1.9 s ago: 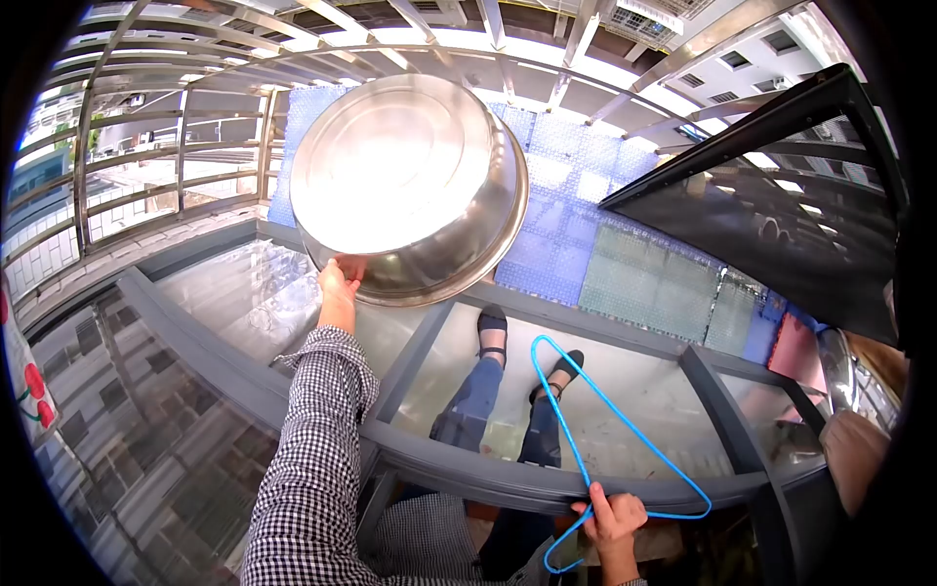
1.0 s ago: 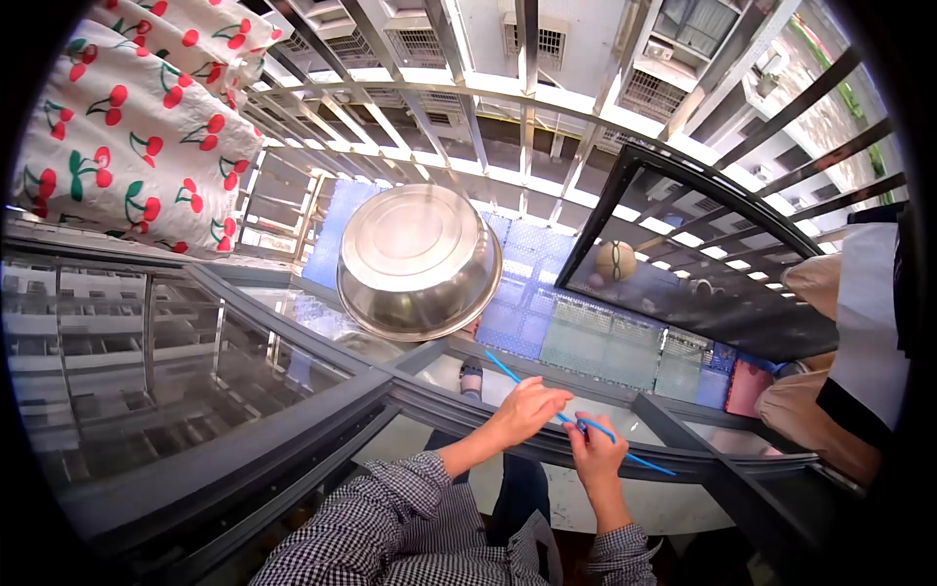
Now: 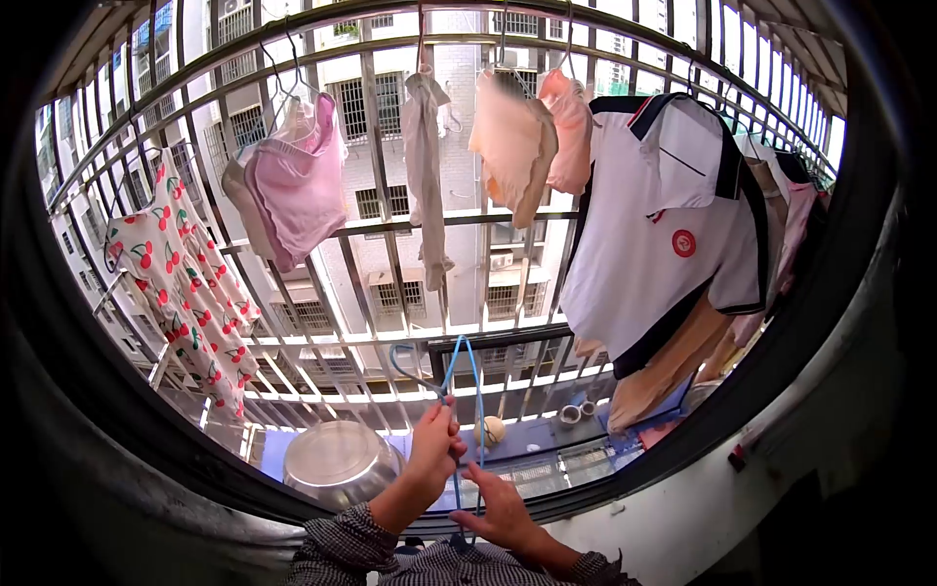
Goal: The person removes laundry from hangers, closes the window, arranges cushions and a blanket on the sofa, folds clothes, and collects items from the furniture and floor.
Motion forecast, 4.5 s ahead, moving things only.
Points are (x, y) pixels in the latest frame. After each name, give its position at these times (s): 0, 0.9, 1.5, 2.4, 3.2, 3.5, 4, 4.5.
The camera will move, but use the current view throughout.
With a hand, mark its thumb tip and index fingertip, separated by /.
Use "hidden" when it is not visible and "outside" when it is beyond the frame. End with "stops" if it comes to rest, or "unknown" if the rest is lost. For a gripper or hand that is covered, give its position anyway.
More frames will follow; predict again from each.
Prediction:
blue clothes hanger: (463, 418) (666, 163) (654, 145) hidden hidden hidden hidden hidden
small off-white garment on a hanger: (426, 168) (422, 155) (410, 179) (410, 179) (410, 179) (410, 179) hidden hidden
dark-framed sliding window screen: hidden hidden hidden (105, 362) (288, 351) (489, 387) (565, 407) (565, 407)
left hand: (447, 407)/(452, 401) (421, 201)/(425, 198) (399, 322)/(392, 310) (262, 537)/(249, 521) (441, 551)/(443, 524) (563, 526)/(580, 494) (593, 500)/(609, 474) (520, 535)/(533, 520)
right hand: (459, 512)/(472, 466) (715, 241)/(711, 221) (705, 199)/(722, 175) (234, 467)/(231, 458) (441, 519)/(473, 491) (647, 471)/(697, 456) (699, 443)/(740, 438) outside

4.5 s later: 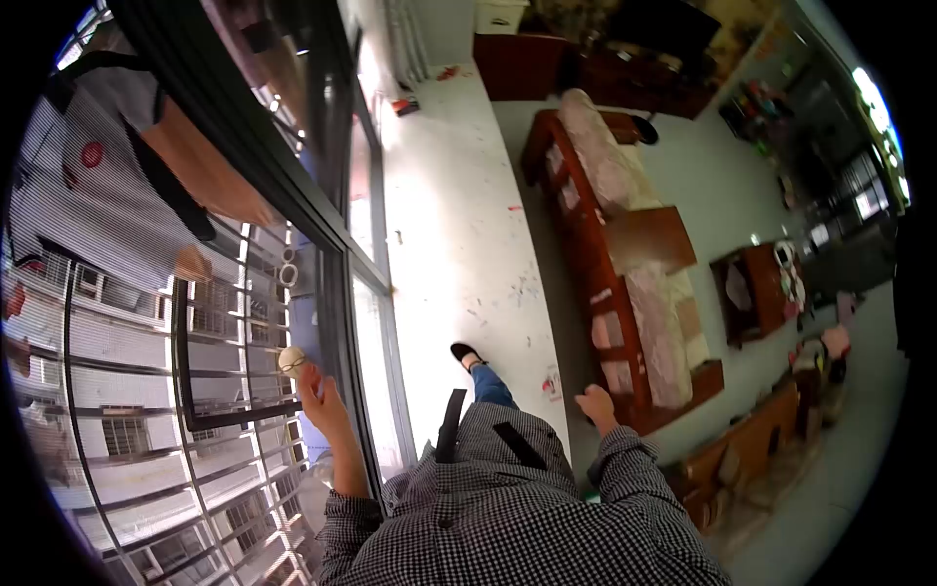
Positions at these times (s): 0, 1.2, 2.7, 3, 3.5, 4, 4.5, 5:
left hand: (326, 380)/(310, 364) (661, 460)/(658, 452) (630, 430)/(641, 420) (628, 428)/(640, 420) (634, 431)/(644, 424) (655, 427)/(658, 418) (666, 429)/(666, 410) (667, 416)/(657, 414)
right hand: (578, 398)/(587, 398) (630, 550)/(627, 552) (635, 522)/(634, 522) (618, 535)/(617, 537) (618, 515)/(613, 516) (652, 488)/(649, 491) (661, 472)/(659, 471) (671, 479)/(668, 480)

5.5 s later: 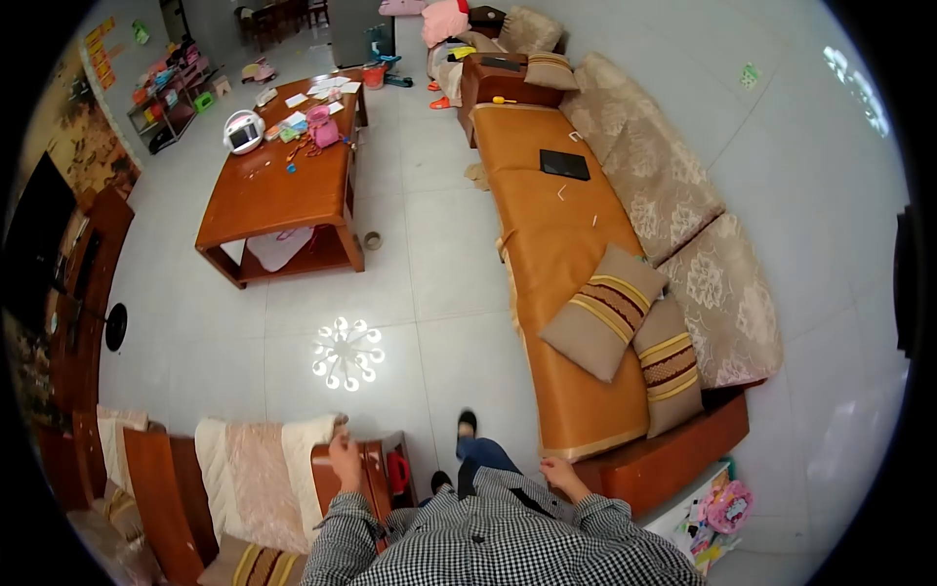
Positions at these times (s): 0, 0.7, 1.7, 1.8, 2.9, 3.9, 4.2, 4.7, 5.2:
thin bent white straw: (562, 192) (562, 192) (562, 192) (562, 192) hidden hidden hidden (287, 164) (277, 167)
U-shaped white plastic piece: (575, 136) (575, 136) (575, 136) (575, 136) (573, 135) (476, 121) (441, 133) (333, 120) (302, 135)
yellow toy with a handle: (501, 100) (501, 100) (501, 100) (501, 100) (508, 101) (450, 138) (353, 167) (295, 168) (295, 168)
pink woven basket with beads: (322, 127) (322, 127) (322, 127) (322, 127) (322, 127) (322, 127) (322, 127) (318, 130) (288, 167)
left hand: (353, 441)/(344, 435) (344, 313)/(342, 315) (556, 180)/(561, 180) (562, 183)/(567, 185) (508, 99)/(507, 97) (445, 124)/(444, 135) (346, 150)/(347, 159) (290, 150)/(286, 155) (276, 173)/(276, 174)
right hand: (539, 468)/(540, 465) (514, 270)/(516, 274) (587, 216)/(593, 219) (589, 217)/(597, 219) (561, 139)/(570, 135) (478, 121)/(479, 122) (443, 132)/(445, 134) (332, 121)/(333, 129) (306, 135)/(308, 139)

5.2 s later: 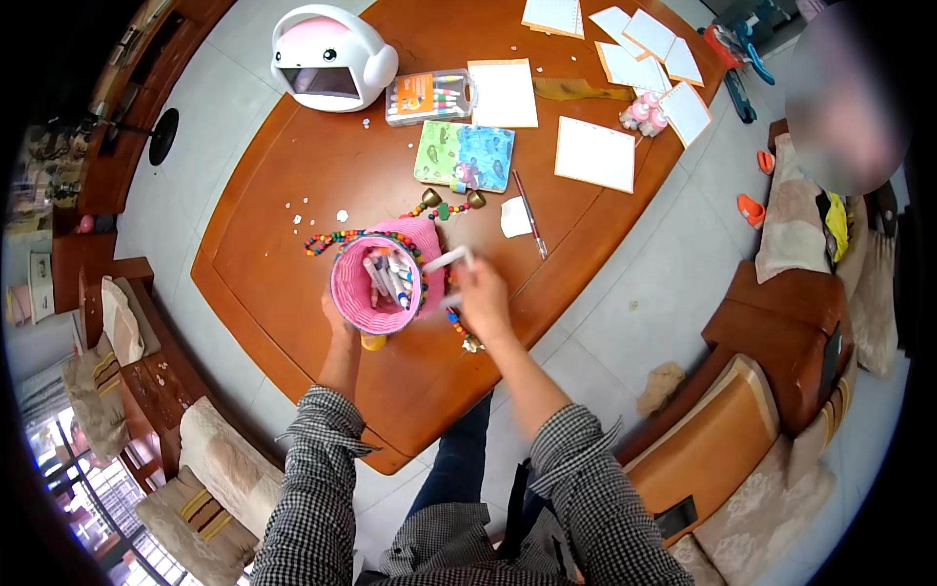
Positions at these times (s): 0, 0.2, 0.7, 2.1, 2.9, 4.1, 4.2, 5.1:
thin bent white straw: (335, 314) (325, 310) (411, 369) hidden hidden hidden hidden hidden
U-shaped white plastic piece: (451, 259) (491, 222) (538, 345) (446, 254) (473, 369) (568, 354) (620, 426) (559, 495)
white paper scrap: (515, 217) (511, 213) (508, 323) hidden hidden hidden hidden hidden
small tan shorts: (660, 387) (660, 387) (660, 387) (660, 387) (663, 378) (658, 409) (647, 418) (622, 461)
left hand: (347, 281)/(349, 272) (337, 297)/(343, 299) (426, 367)/(414, 357) (441, 254)/(437, 253) (476, 374)/(474, 375) (543, 342)/(534, 317) (594, 413)/(613, 381) (554, 483)/(563, 472)
right hand: (461, 270)/(464, 265) (507, 231)/(518, 211) (514, 339)/(507, 327) (617, 448)/(613, 444) (651, 393)/(659, 387) (642, 445)/(643, 430) (633, 453)/(632, 440) (626, 497)/(626, 489)

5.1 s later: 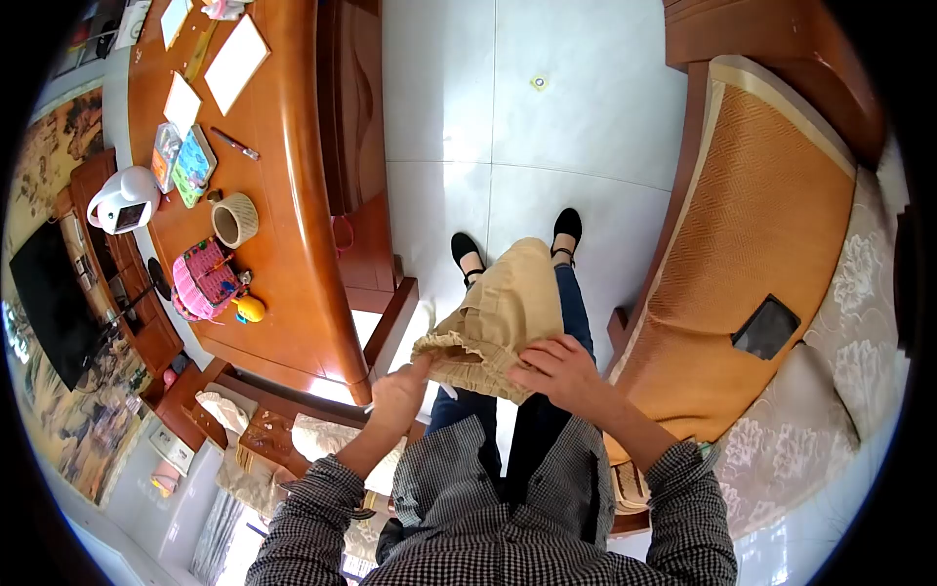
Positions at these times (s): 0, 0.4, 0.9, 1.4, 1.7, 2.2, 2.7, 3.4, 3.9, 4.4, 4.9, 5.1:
thin bent white straw: hidden (416, 471) hidden hidden hidden (624, 292) (835, 235) hidden (872, 314) (849, 284) hidden hidden
U-shaped white plastic piece: (447, 388) (424, 428) (363, 419) (273, 398) (330, 371) (640, 213) hidden hidden (886, 306) (857, 269) hidden hidden
small tan shorts: (495, 322) (421, 383) (306, 377) (270, 365) (274, 367) hidden hidden hidden hidden hidden hidden hidden
tan cushion with yellow and brown stripes: hidden hidden hidden hidden hidden hidden hidden (896, 259) (849, 295) (840, 283) stops
black tablet: (766, 327) (766, 327) (766, 327) (766, 327) (766, 327) (766, 327) (766, 327) (766, 327) (766, 327) (768, 325) (802, 345) (820, 327)
left hand: (425, 377)/(430, 360) (443, 396)/(443, 415) (379, 407)/(377, 397) (263, 367)/(271, 386) (298, 373)/(294, 360) (665, 216)/(654, 209) (841, 65)/(834, 63) unknown
right hand: (535, 376)/(517, 368) (454, 408)/(456, 364) (333, 367)/(333, 334) (438, 346)/(446, 330) (525, 329)/(530, 319) (775, 270)/(769, 265) unknown

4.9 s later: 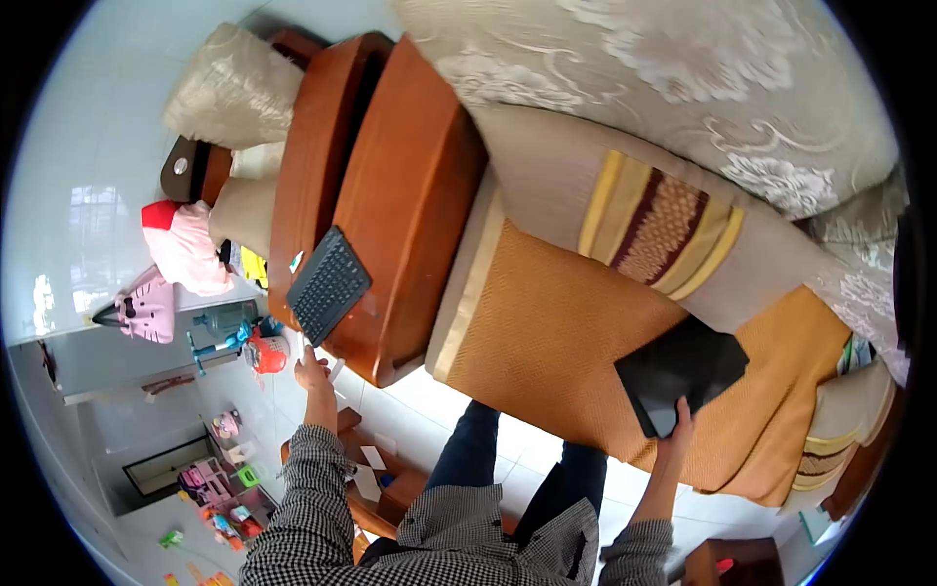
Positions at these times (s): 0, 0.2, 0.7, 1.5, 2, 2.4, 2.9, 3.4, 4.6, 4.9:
thin bent white straw: (337, 391) hidden hidden hidden hidden hidden (263, 306) hidden hidden hidden
U-shaped white plastic piece: (315, 356) (312, 351) (306, 339) (334, 385) (296, 391) (253, 272) (253, 266) (297, 422) (217, 368) (207, 340)
black tablet: (679, 374) (619, 411) (374, 274) (377, 224) (383, 210) (367, 242) (367, 251) stops
small black keyboard: (328, 286) (331, 285) (337, 286) (344, 325) (317, 329) (269, 216) (291, 196) stops
left hand: (306, 342)/(311, 351) (303, 335)/(319, 353) (311, 333)/(312, 339) (340, 377)/(345, 384) (301, 381)/(307, 386) (254, 259)/(258, 272) (251, 259)/(257, 263) (294, 416)/(299, 421) (216, 364)/(219, 364) (206, 335)/(209, 335)
right hand: (682, 398)/(686, 388) (621, 449)/(635, 434) (412, 318)/(424, 299) (396, 251)/(414, 247) (403, 236)/(436, 227) (380, 279)/(413, 272) (381, 287)/(408, 279) (398, 292)/(419, 286) (308, 281)/(337, 289) (250, 271)/(249, 252)

